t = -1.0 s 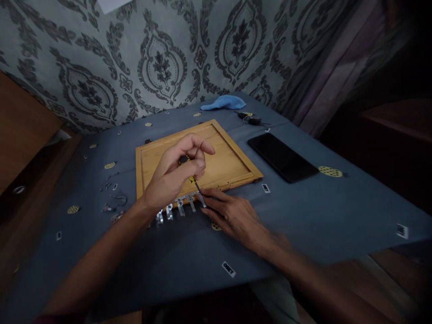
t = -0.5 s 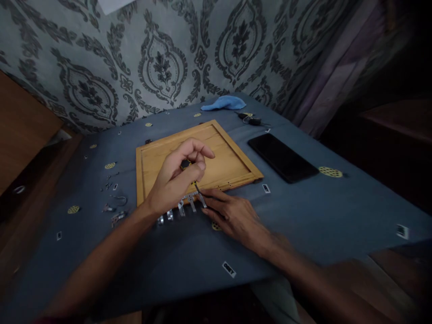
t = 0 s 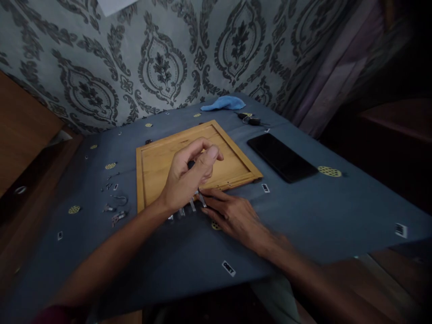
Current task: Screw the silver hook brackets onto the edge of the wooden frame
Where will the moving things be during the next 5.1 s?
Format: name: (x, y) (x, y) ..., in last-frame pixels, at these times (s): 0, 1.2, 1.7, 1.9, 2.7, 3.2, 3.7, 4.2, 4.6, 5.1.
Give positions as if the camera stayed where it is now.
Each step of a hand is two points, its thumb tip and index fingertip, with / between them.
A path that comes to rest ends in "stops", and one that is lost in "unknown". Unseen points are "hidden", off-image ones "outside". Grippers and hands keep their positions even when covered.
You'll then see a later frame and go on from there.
yellow-handled screwdriver: (195, 178) (200, 178) (198, 177) (185, 169) (194, 178) (198, 178) (198, 178) (183, 169) (192, 178) (195, 178)
left hand: (222, 145)/(219, 161) (208, 181)/(204, 178) (205, 177)/(203, 177) (195, 169)/(190, 167) (199, 178)/(200, 178) (200, 180)/(203, 180) (200, 179)/(203, 180) (185, 170)/(186, 166) (196, 177)/(199, 178) (197, 178)/(201, 178)

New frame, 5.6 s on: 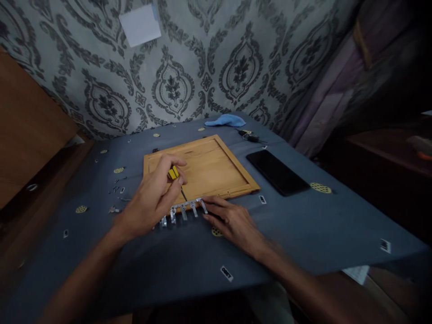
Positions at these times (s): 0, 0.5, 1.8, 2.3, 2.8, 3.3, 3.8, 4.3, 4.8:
yellow-handled screwdriver: (177, 178) (177, 183) (167, 183) (170, 186) stops
small metal screw: hidden hidden hidden hidden hidden hidden (193, 194) (203, 197) (204, 199)
left hand: (180, 178)/(184, 168) (184, 182)/(187, 170) (166, 180)/(162, 184) (111, 182)/(109, 177) (113, 193)/(111, 187) (100, 189)/(102, 193) (191, 192)/(191, 196) (205, 197)/(203, 196) (207, 198)/(205, 196)

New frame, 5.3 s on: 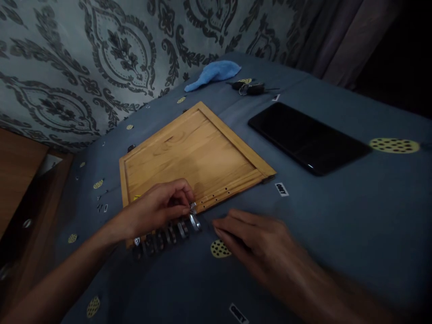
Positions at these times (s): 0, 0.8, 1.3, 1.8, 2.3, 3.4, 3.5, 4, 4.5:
yellow-handled screwdriver: (137, 198) (137, 198) (137, 198) (137, 198) (137, 198) (137, 198) (137, 198) (137, 198) (150, 206)
left hand: (193, 210)/(191, 205) (195, 211)/(192, 202) (195, 211)/(193, 203) (189, 205)/(182, 198) (184, 227)/(178, 206) (195, 233)/(186, 210) (194, 232)/(186, 208) (194, 229)/(187, 207) (169, 214)/(169, 201)
right hand: (219, 223)/(215, 240) (220, 224)/(215, 239) (220, 224)/(214, 238) (218, 224)/(214, 240) (205, 238)/(194, 227) (203, 235)/(192, 229) (201, 234)/(192, 229) (201, 232)/(188, 228) (201, 228)/(190, 227)

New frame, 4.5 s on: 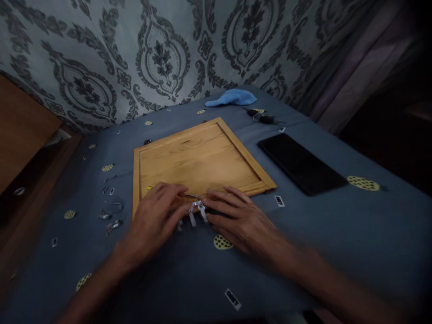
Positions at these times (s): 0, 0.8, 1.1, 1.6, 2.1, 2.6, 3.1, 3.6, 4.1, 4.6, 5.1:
yellow-handled screwdriver: (169, 193) (160, 178) (160, 175) (188, 186) (188, 188) (191, 190) (191, 188) stops
left hand: (187, 202)/(188, 192) (152, 180)/(148, 178) (166, 168)/(155, 162) (192, 183)/(187, 179) (195, 185)/(192, 178) (197, 192)/(199, 172) (193, 189)/(201, 165) (192, 188)/(201, 166) (194, 190)/(204, 167) (198, 188)/(202, 165) (197, 188)/(202, 166)

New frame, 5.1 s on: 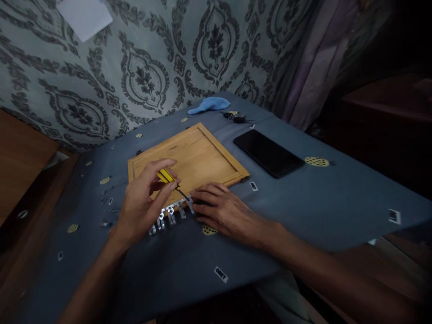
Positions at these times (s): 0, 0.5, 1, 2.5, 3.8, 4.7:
left hand: (176, 182)/(177, 163) (175, 183)/(177, 165) (175, 182)/(179, 164) (175, 185)/(179, 170) (171, 181)/(167, 165) (176, 185)/(178, 169)

